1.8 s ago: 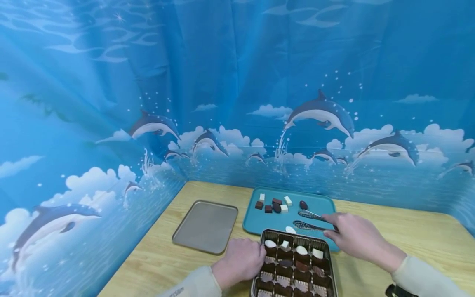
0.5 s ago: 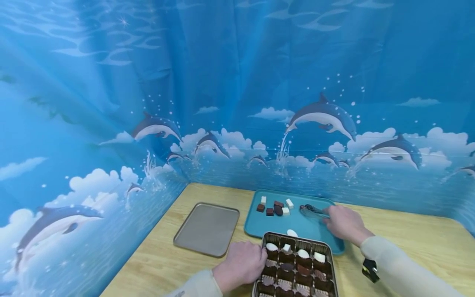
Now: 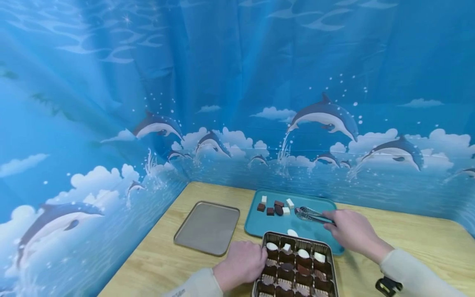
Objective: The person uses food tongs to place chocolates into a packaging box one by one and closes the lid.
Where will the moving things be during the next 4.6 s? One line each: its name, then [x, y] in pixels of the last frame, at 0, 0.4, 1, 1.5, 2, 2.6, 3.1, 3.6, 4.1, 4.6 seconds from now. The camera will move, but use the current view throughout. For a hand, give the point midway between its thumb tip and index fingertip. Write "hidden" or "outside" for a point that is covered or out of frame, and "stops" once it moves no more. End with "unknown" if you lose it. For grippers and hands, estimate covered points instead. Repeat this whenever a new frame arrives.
metal food tongs: [315, 216] [307, 231] [290, 249] [288, 251] [309, 227] [310, 233] [308, 232] [318, 226] [335, 236] [348, 273]
dark oval chocolate: [301, 212] [288, 226] [272, 248] [272, 260] stops
white oval chocolate: [292, 233] [292, 233] [292, 233] [292, 233] [292, 233] [292, 233] [294, 231] [301, 224] [314, 232] [323, 268]
right hand: [321, 221] [315, 236] [301, 253] [299, 255] [315, 233] [316, 238] [316, 237] [324, 231] [344, 240] [359, 280]

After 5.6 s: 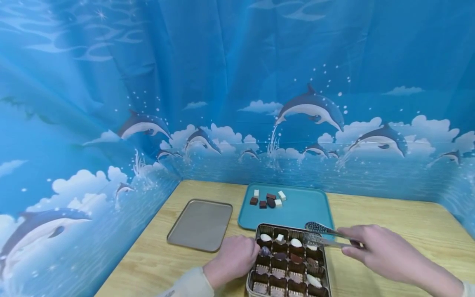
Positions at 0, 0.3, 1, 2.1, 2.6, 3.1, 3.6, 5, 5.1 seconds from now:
metal food tongs: [329, 236] [313, 212] [293, 203] [304, 209] [318, 234] [322, 264] [312, 234] [292, 197] [292, 197]
white square chocolate: [278, 203] [278, 203] [278, 203] [288, 208] [296, 233] [297, 266] [297, 276] stops
right hand: [337, 242] [320, 217] [300, 205] [313, 211] [329, 237] [331, 267] [321, 239] [298, 202] [298, 202]

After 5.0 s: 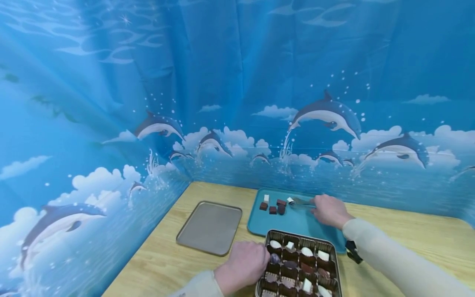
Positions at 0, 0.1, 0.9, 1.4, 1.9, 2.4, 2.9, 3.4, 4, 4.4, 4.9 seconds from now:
metal food tongs: [304, 204] [303, 204] [318, 218] [322, 254] [314, 273] [301, 238] [292, 207] [283, 195] [279, 196] stops
white rectangular chocolate: [291, 200] [291, 201] [295, 213] [295, 251] [288, 282] stops
right hand: [309, 209] [309, 209] [325, 223] [332, 260] [325, 279] [310, 242] [297, 209] [289, 197] [282, 199] stops

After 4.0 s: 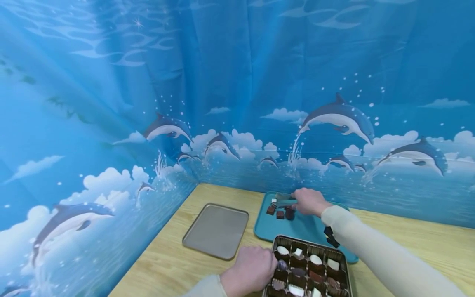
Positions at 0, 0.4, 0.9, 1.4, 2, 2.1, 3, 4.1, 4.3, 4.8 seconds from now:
metal food tongs: [286, 200] [285, 201] [286, 200] [297, 212] [307, 257] [308, 266] [309, 255] [304, 215] stops
white block chocolate: [274, 201] [273, 201] [274, 199] [280, 210] [286, 255] [284, 265] [279, 279] stops
right hand: [290, 203] [289, 204] [292, 202] [304, 213] [318, 261] [318, 269] [320, 260] [308, 218] stops

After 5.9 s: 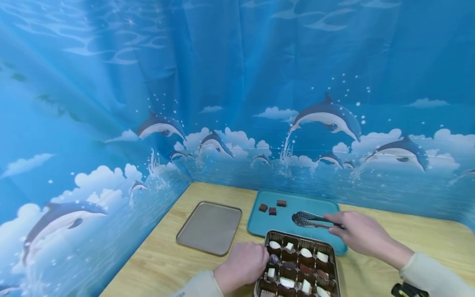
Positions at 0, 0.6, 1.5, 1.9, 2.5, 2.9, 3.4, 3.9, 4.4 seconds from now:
metal food tongs: [315, 220] [340, 263] [348, 283] [322, 232] [298, 205] [295, 200] [293, 199] [294, 202] [301, 208]
dark oval chocolate: [298, 219] [316, 257] outside hidden hidden hidden hidden hidden hidden
right hand: [325, 226] [355, 270] [360, 287] [334, 238] [305, 208] [301, 204] [299, 202] [299, 204] [307, 209]

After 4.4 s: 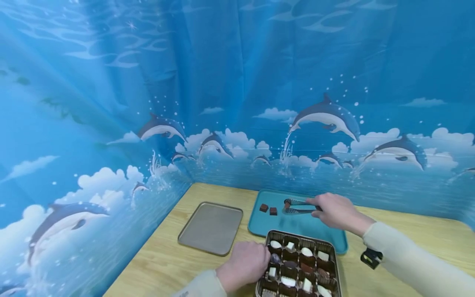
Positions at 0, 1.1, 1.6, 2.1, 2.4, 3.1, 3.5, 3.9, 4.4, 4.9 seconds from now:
metal food tongs: [301, 207] [333, 287] [327, 287] [309, 234] [299, 217] [291, 211] [287, 210] [286, 210] [295, 212] [313, 244]
brown rectangular chocolate: [287, 206] [309, 285] outside hidden hidden hidden hidden hidden hidden hidden
brown square chocolate: [273, 211] [273, 211] [273, 211] [273, 211] [273, 211] [273, 211] [273, 211] [272, 211] [276, 213] [287, 241]
right hand: [308, 209] [343, 291] [338, 290] [318, 239] [307, 222] [296, 214] [292, 213] [292, 212] [303, 214] [322, 247]

